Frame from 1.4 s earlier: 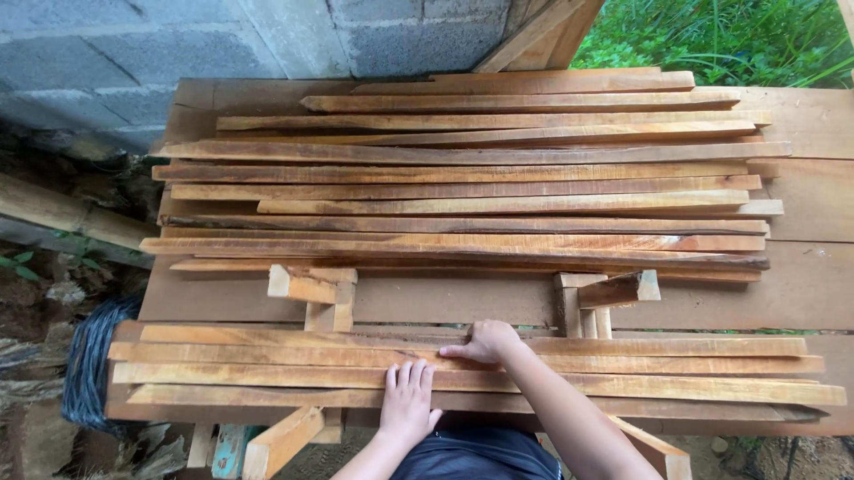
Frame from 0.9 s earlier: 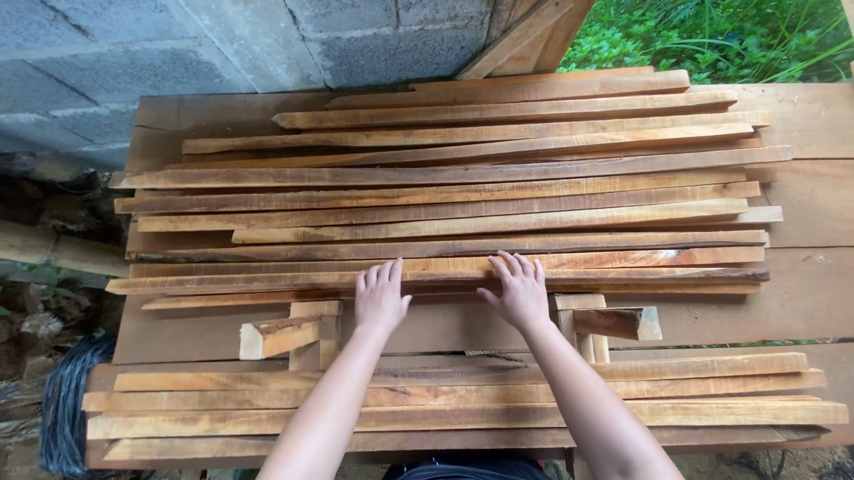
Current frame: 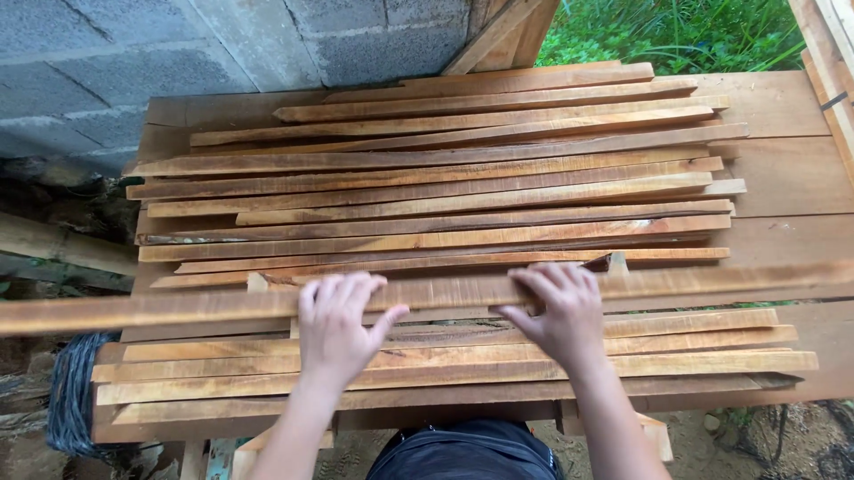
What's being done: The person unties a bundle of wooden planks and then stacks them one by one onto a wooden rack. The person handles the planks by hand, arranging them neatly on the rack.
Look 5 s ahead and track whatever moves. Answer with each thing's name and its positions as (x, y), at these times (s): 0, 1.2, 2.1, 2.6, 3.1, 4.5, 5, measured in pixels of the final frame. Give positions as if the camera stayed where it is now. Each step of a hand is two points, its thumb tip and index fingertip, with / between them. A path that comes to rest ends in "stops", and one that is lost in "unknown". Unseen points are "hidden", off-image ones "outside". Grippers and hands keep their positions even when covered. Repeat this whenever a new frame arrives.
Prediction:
long brown wooden plank with saw marks: (440, 292) (441, 359) (445, 356) (439, 359) (440, 360) (438, 347) (438, 347)
left hand: (406, 311)/(379, 280) (430, 381)/(411, 344) (431, 381)/(413, 343) (432, 414)/(409, 343) (426, 410)/(404, 345) (400, 245)/(375, 220) (394, 193)/(370, 153)
right hand: (494, 312)/(517, 276) (464, 369)/(480, 344) (465, 368)/(473, 347) (447, 347)/(459, 325) (418, 346)/(456, 342) (463, 242)/(484, 215) (453, 178)/(477, 145)

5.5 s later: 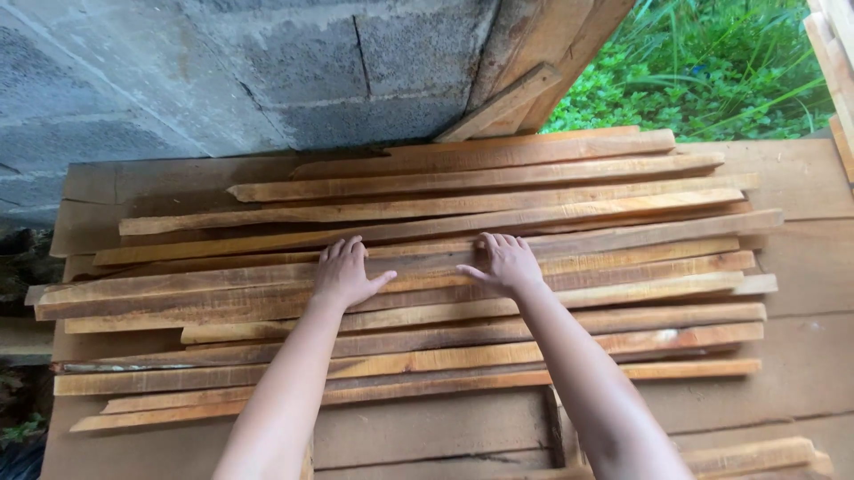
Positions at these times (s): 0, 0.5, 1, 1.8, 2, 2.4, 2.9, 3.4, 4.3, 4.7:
long orange-yellow wooden plank: (427, 228) (428, 239) (436, 243) outside outside outside outside (455, 476) outside outside
left hand: (395, 282)/(362, 247) (377, 252)/(345, 231) (369, 260)/(343, 240) outside outside outside/(373, 460) outside/(393, 462) outside/(399, 451) outside/(399, 458) outside/(398, 456)
right hand: (458, 269)/(483, 237) (457, 252)/(486, 230) (469, 253)/(493, 231) outside outside outside/(504, 455) outside/(495, 450) outside/(498, 460) outside/(485, 467) outside/(480, 466)

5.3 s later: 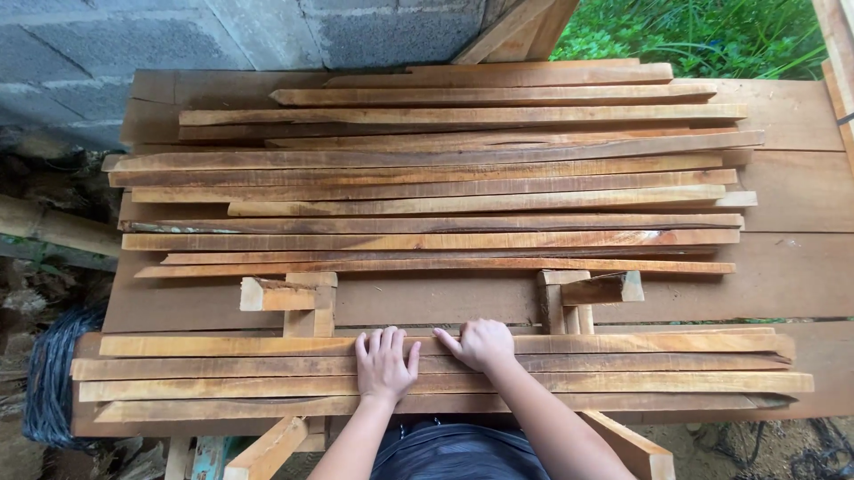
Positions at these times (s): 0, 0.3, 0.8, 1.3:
left hand: (416, 345)/(400, 332) (418, 347)/(400, 331) (420, 365)/(405, 330) (430, 369)/(409, 329)
right hand: (435, 332)/(470, 348) (435, 332)/(465, 346) (429, 353)/(450, 330) (432, 351)/(452, 334)

